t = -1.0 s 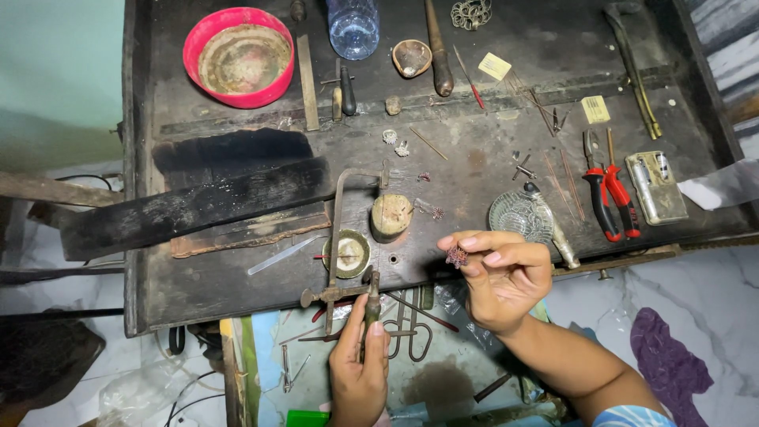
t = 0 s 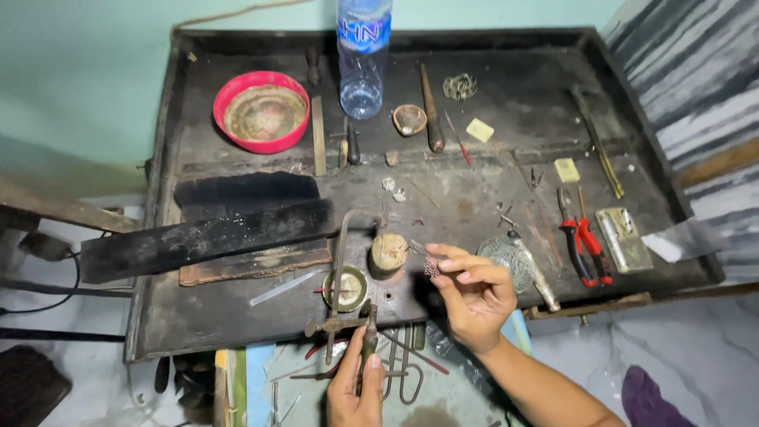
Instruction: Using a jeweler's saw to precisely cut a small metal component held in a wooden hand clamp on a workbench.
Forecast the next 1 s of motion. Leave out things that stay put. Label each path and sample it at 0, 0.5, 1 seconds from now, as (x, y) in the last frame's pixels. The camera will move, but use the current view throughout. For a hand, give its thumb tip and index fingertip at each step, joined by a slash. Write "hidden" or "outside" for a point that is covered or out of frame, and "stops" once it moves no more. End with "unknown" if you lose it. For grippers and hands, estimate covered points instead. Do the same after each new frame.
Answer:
small ornate metal piece: (432, 269) (428, 254) (410, 245)
right hand: (441, 278)/(466, 281) (434, 264)/(450, 255) (417, 251)/(421, 238)

